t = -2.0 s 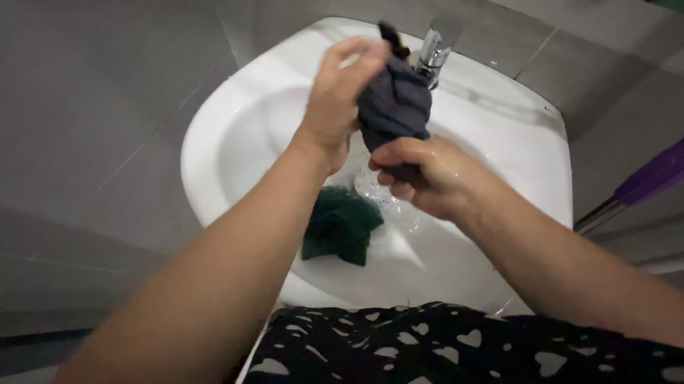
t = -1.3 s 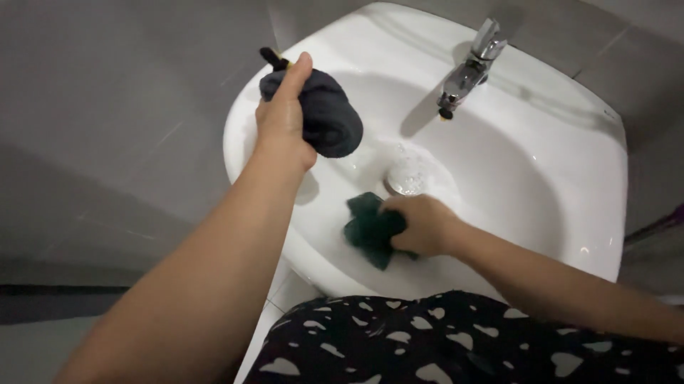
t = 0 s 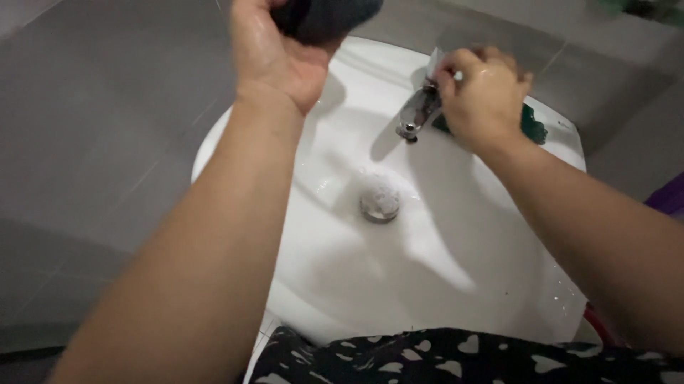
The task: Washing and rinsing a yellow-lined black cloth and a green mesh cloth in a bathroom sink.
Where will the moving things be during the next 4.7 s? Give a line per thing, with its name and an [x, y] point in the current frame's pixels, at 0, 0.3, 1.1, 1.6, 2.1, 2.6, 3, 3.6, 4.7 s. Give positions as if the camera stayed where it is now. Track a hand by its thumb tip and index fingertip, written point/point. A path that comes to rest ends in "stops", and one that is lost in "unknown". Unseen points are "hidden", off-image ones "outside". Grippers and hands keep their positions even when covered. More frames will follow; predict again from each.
yellow-lined black cloth: [326, 16] [302, 44] [412, 74] [350, 94] [347, 88] [353, 95] [441, 107] [453, 92] [455, 109]
chrome faucet handle: [436, 61] [436, 61] [436, 61] [418, 37] [445, 42] stops
left hand: outside [271, 37]/[284, 28] [425, 62]/[392, 49] [337, 69]/[350, 83] [331, 67]/[340, 79] [334, 69]/[350, 78] [390, 45]/[412, 96] [432, 59]/[433, 79] [448, 92]/[453, 106]
right hand: [435, 83]/[442, 77] [460, 65]/[460, 58] [489, 93]/[492, 66] [433, 50]/[424, 49] [461, 48]/[474, 25] [443, 49]/[453, 33] [446, 110]/[471, 62] [483, 57]/[464, 73] [444, 134]/[469, 110]

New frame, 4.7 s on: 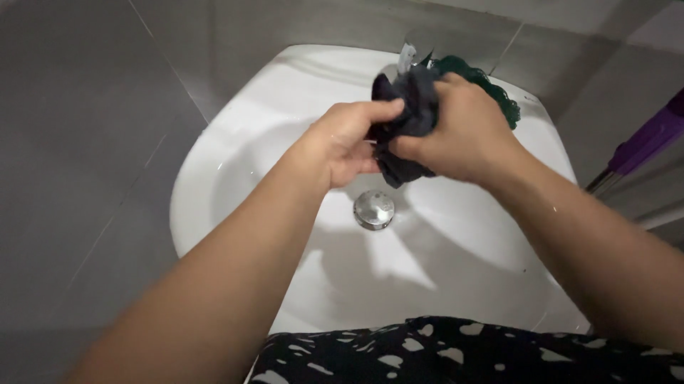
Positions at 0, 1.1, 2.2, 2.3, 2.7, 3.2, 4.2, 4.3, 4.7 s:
yellow-lined black cloth: [408, 119] [330, 41] [288, 63] [306, 62] [334, 74] [323, 58] [257, 80] [256, 84] [229, 132]
green mesh cloth: [483, 87] [483, 87] [463, 85] [453, 94] [386, 226] [395, 244] stops
left hand: [398, 103]/[407, 114] [364, 63]/[316, 19] [313, 93]/[284, 68] [330, 90]/[309, 63] [350, 104]/[334, 70] [345, 80]/[307, 59] [279, 96]/[240, 68] [274, 106]/[231, 76] [250, 157]/[208, 121]
right hand: [401, 147]/[422, 119] [387, 101]/[384, 62] [474, 115]/[493, 76] [462, 132]/[475, 101] [404, 231]/[403, 202] [467, 160]/[465, 155] [462, 179]/[461, 175] [460, 180]/[461, 174] [468, 183]/[466, 169]

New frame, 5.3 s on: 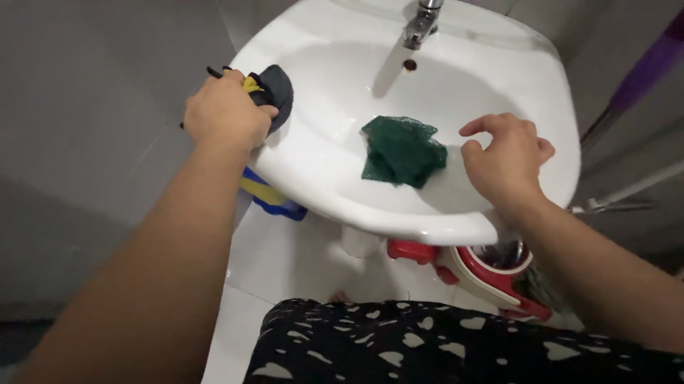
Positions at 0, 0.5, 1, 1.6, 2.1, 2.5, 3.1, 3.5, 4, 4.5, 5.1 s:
yellow-lined black cloth: [259, 92] [277, 123] [270, 126] [246, 104] [249, 100] [251, 98] [249, 100] [251, 101] [249, 96] [255, 94] [259, 95]
green mesh cloth: [402, 151] [402, 151] [402, 151] [402, 151] [402, 151] [405, 162] [373, 118] [431, 216] [375, 197] [365, 224] [379, 135]
chrome faucet handle: [431, 4] [431, 4] [431, 4] [431, 4] [446, 8] [411, 25] stops
left hand: [276, 116]/[240, 90] [291, 145]/[262, 118] [288, 144]/[254, 120] [260, 127]/[230, 96] [260, 122]/[236, 91] [259, 119]/[235, 89] [260, 122]/[234, 89] [259, 121]/[233, 86] [256, 117]/[230, 84] [262, 116]/[235, 83] [267, 117]/[245, 84]
right hand: [472, 151]/[463, 144] [420, 177]/[413, 169] [319, 165]/[321, 190] [446, 40]/[452, 33] [456, 13]/outside [398, 161]/[397, 136] [394, 90]/[393, 79] [437, 212]/[446, 209] [389, 191]/[366, 180] [373, 235]/[372, 225] [383, 108]/[397, 102]

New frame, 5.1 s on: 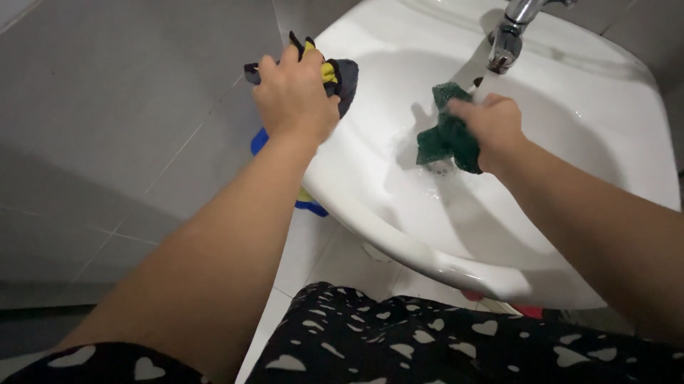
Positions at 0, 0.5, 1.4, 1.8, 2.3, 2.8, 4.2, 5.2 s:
yellow-lined black cloth: [329, 79] [331, 76] [323, 69] [318, 66] [316, 82] [383, 187] [527, 245] [604, 170]
green mesh cloth: [449, 132] [458, 131] [461, 171] stops
chrome faucet handle: [528, 7] [528, 7] [526, 6] [517, 3] outside stops
left hand: [333, 103]/[318, 66] [336, 99]/[320, 61] [332, 92]/[309, 59] [329, 91]/[306, 56] [327, 107]/[304, 74] [413, 217]/[386, 186] [399, 158]/[391, 160] [394, 175]/[379, 171]
right hand: [453, 105]/[468, 100] [464, 101]/[468, 98] outside outside [512, 36]/outside [517, 179]/[507, 155] [528, 280]/[543, 213] [613, 181]/[644, 144]

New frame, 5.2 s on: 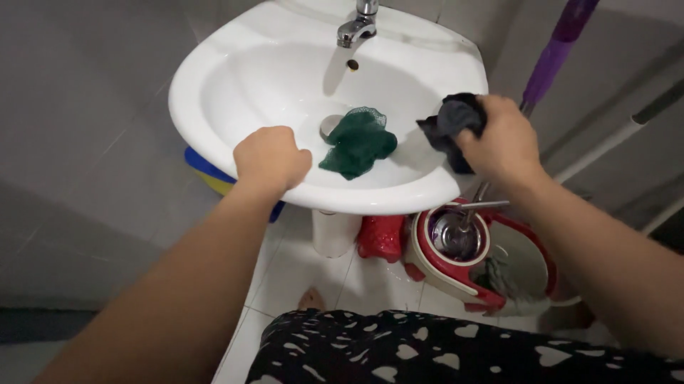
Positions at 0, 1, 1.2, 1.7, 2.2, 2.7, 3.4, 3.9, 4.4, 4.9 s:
yellow-lined black cloth: [455, 128] [439, 54] [413, 44] [391, 28] [440, 48] [398, 12] [445, 24] [464, 54] [402, 46] [404, 45]
left hand: [299, 156]/[288, 155] [233, 107]/[197, 65] [227, 100]/[201, 53] [284, 55]/[260, 22] [283, 56]/[259, 16] [288, 54]/[262, 14] [288, 57]/[267, 12] [288, 57]/[267, 12] [292, 59]/[270, 16] [290, 62]/[271, 17]
right hand: [462, 135]/[476, 104] [439, 69]/[458, 40] [415, 61]/[430, 28] [393, 54]/[403, 16] [428, 78]/[454, 46] [397, 42]/outside [439, 48]/[475, 10] [451, 80]/[491, 51] [399, 73]/[417, 34] [403, 79]/[419, 28]

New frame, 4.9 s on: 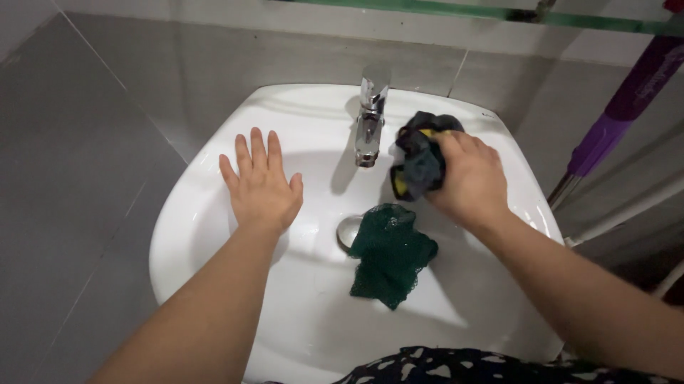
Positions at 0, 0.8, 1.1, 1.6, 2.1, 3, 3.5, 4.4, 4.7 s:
yellow-lined black cloth: [423, 156] [403, 152] [388, 169] [394, 158] [433, 167] [411, 144] [447, 162] [392, 151] [407, 146]
right hand: [427, 191]/[437, 138] [412, 182]/[410, 137] [400, 195]/[388, 159] [404, 191]/[401, 142] [437, 200]/[449, 153] [425, 167]/[421, 127] [445, 193]/[465, 152] [405, 174]/[401, 136] [416, 172]/[415, 131]

